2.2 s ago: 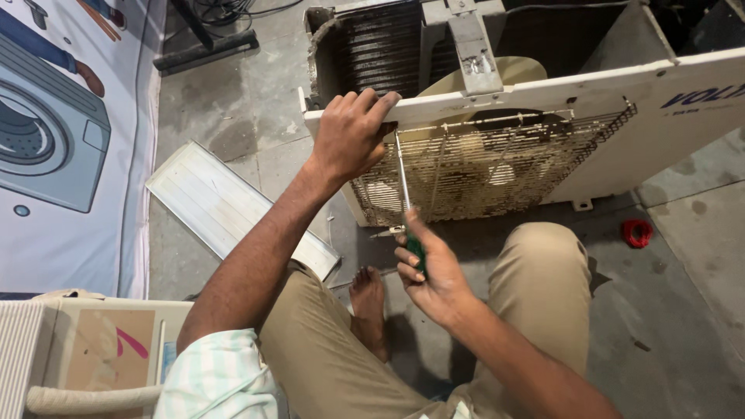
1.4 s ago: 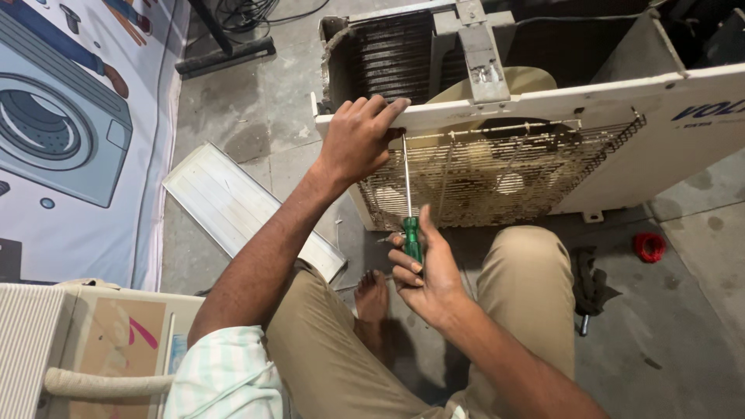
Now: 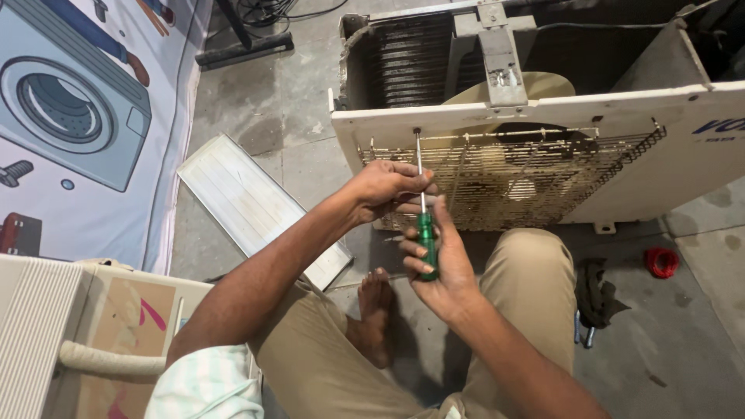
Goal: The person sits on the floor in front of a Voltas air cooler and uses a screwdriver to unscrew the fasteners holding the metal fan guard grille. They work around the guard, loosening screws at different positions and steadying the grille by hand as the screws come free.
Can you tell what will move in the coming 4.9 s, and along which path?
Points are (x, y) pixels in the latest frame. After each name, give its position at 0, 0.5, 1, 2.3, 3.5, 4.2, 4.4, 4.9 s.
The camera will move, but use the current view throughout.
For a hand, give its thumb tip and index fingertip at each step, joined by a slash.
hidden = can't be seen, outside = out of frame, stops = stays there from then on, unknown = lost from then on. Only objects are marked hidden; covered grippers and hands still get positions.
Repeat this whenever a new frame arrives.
green-handled screwdriver: (424, 209) (427, 205) (425, 206) (456, 186) (447, 186) (394, 210) (440, 262) (514, 328)
small metal screw: (417, 132) (415, 131) (415, 131) (430, 126) (433, 125) hidden hidden hidden
left hand: (427, 177)/(434, 180) (425, 167)/(430, 172) (421, 174)/(427, 173) (448, 155)/(435, 151) (424, 120)/(434, 100) (403, 124)/(405, 93) (400, 142)/(404, 103) (395, 297)/(392, 289)
right hand: (445, 204)/(424, 222) (439, 205)/(427, 215) (432, 207)/(424, 216) (453, 204)/(461, 181) (460, 188)/(445, 171) (404, 220)/(391, 223) (454, 271)/(436, 272) (516, 343)/(520, 333)

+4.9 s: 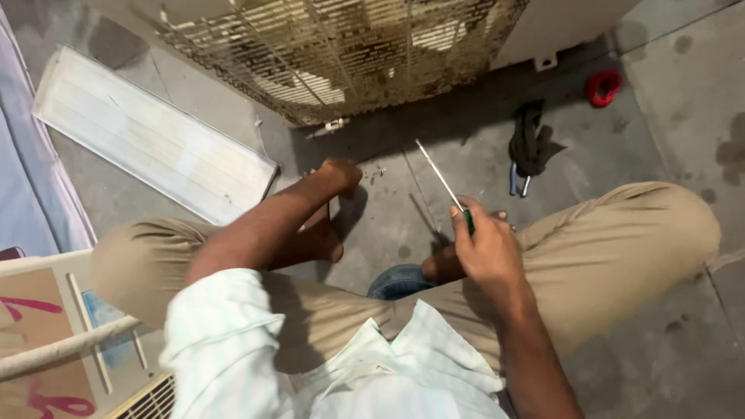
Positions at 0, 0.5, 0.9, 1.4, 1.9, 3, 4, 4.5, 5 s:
green-handled screwdriver: (453, 198) (465, 216) (461, 215) (455, 215) (450, 215) (482, 197) (482, 189) (472, 194) (529, 66)
small metal screw: hidden hidden hidden hidden hidden (457, 124) (453, 121) (452, 121) outside
left hand: (349, 190)/(346, 183) (385, 183)/(375, 175) (375, 175)/(371, 169) (354, 171)/(354, 168) (370, 172)/(359, 166) (448, 121)/(459, 116) (445, 115)/(456, 112) (444, 115)/(455, 111) outside
right hand: (455, 212)/(460, 201) (465, 230)/(468, 222) (455, 229)/(465, 219) (448, 235)/(461, 224) (444, 232)/(455, 224) (478, 222)/(492, 202) (479, 223)/(489, 200) (475, 218)/(478, 201) (526, 107)/(535, 80)

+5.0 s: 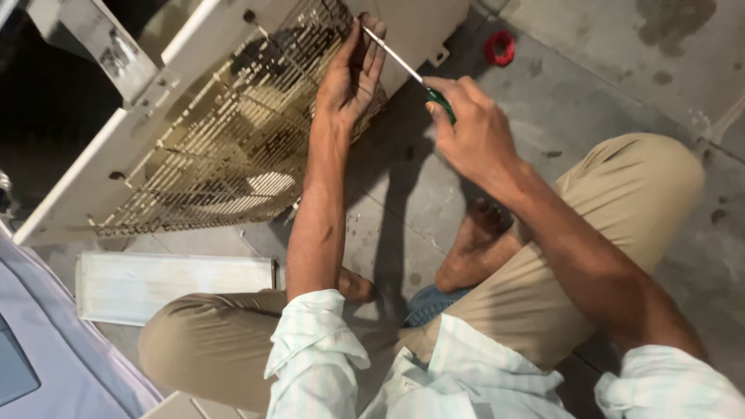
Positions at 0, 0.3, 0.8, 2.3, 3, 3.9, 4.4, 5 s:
green-handled screwdriver: (414, 76) (402, 71) (404, 70) (411, 71) (414, 68) (440, 56) (433, 59) (436, 74)
small metal screw: (362, 27) (354, 27) (358, 27) (362, 28) (370, 24) (375, 18) (378, 15) (391, 21)
left hand: (351, 33)/(365, 20) (348, 36)/(361, 19) (355, 38)/(365, 20) (378, 36)/(386, 33) (478, 409)/(507, 386) outside (490, 311)/(468, 291) (386, 237)/(380, 218)
right hand: (433, 106)/(427, 82) (421, 100)/(413, 78) (421, 100)/(413, 75) (409, 82)/(428, 77) (415, 83)/(425, 67) (441, 75)/(452, 62) (439, 73)/(455, 61) (441, 76)/(436, 74)

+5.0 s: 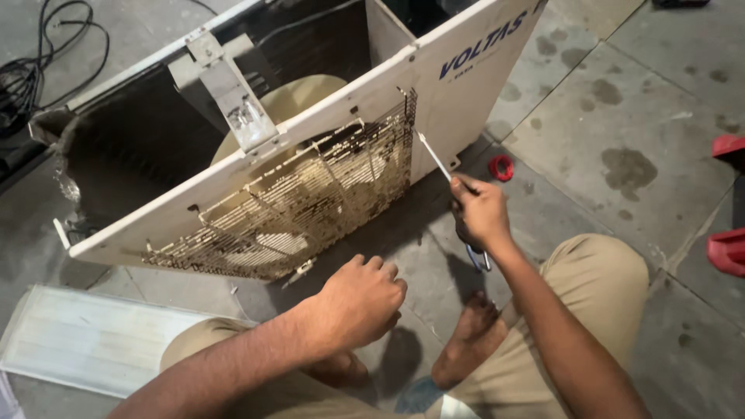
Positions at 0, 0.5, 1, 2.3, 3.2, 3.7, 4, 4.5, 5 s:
green-handled screwdriver: (448, 177) (456, 171) (458, 169) (456, 157) (461, 159) (460, 155) (464, 158) (459, 157) (464, 163)
left hand: (391, 316)/(388, 295) (389, 318)/(385, 291) (386, 317)/(382, 290) (374, 316)/(374, 295) (374, 323)/(373, 295) (373, 318)/(370, 292) (364, 356)/(364, 308) (362, 339)/(364, 304) (365, 345)/(368, 306)
right hand: (452, 180)/(447, 177) (472, 170)/(453, 182) (465, 177)/(470, 179) (468, 180)/(464, 159) (472, 164)/(467, 156) (470, 178)/(470, 161) (474, 166)/(470, 158) (465, 180)/(466, 159) (474, 161)/(463, 163)

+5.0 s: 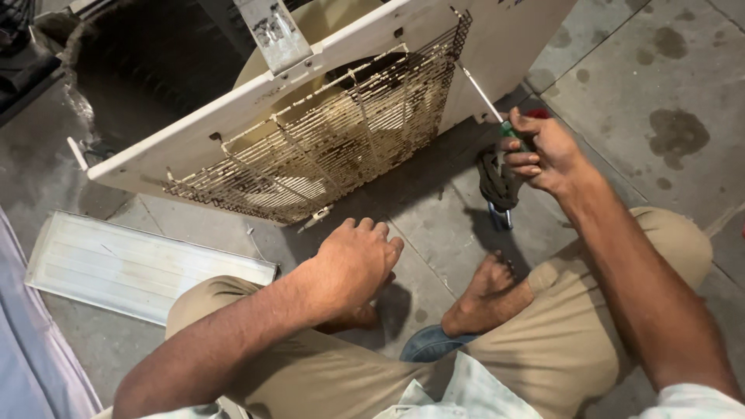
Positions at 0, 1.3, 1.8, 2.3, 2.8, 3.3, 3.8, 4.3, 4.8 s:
green-handled screwdriver: (497, 114) (498, 110) (460, 256) (469, 259) (463, 253) (462, 220) (455, 220) (448, 215) (438, 202)
small metal screw: hidden hidden hidden hidden hidden (408, 194) (401, 194) (394, 191) (393, 163)
left hand: (379, 292)/(384, 255) (365, 265)/(361, 238) (350, 262)/(350, 259) (364, 246)/(357, 244) (399, 225)/(398, 221) (398, 199)/(407, 194) (396, 194)/(402, 187) (386, 184)/(392, 181) (394, 157)/(400, 155)
right hand: (509, 112)/(496, 114) (508, 127)/(506, 110) (476, 262)/(471, 259) (478, 263)/(475, 262) (473, 260)/(472, 258) (470, 229)/(468, 219) (466, 229)/(460, 220) (456, 232)/(452, 216) (441, 220)/(441, 206)

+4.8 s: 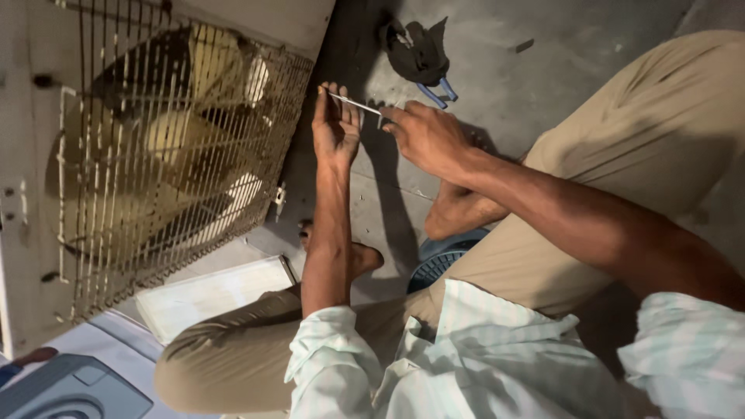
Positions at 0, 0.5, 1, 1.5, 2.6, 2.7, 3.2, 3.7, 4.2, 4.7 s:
green-handled screwdriver: (377, 112) (340, 79) (334, 78) (336, 78) (344, 82) (343, 82) (345, 81) (346, 83) (347, 83) (352, 85)
small metal screw: (325, 92) (295, 60) (286, 57) (291, 57) (297, 61) (298, 61) (302, 62) stops
left hand: (319, 87)/(326, 78) (283, 47)/(294, 38) (280, 49)/(294, 37) (287, 49)/(291, 32) (283, 52)/(299, 34) (282, 53)/(300, 33) (285, 48)/(303, 34) (283, 48)/(295, 36) (286, 52)/(292, 39) (293, 54)/(297, 40)
right hand: (390, 129)/(385, 112) (355, 95)/(347, 77) (346, 93)/(340, 78) (347, 93)/(340, 78) (356, 98)/(351, 84) (354, 98)/(351, 83) (358, 99)/(353, 80) stops

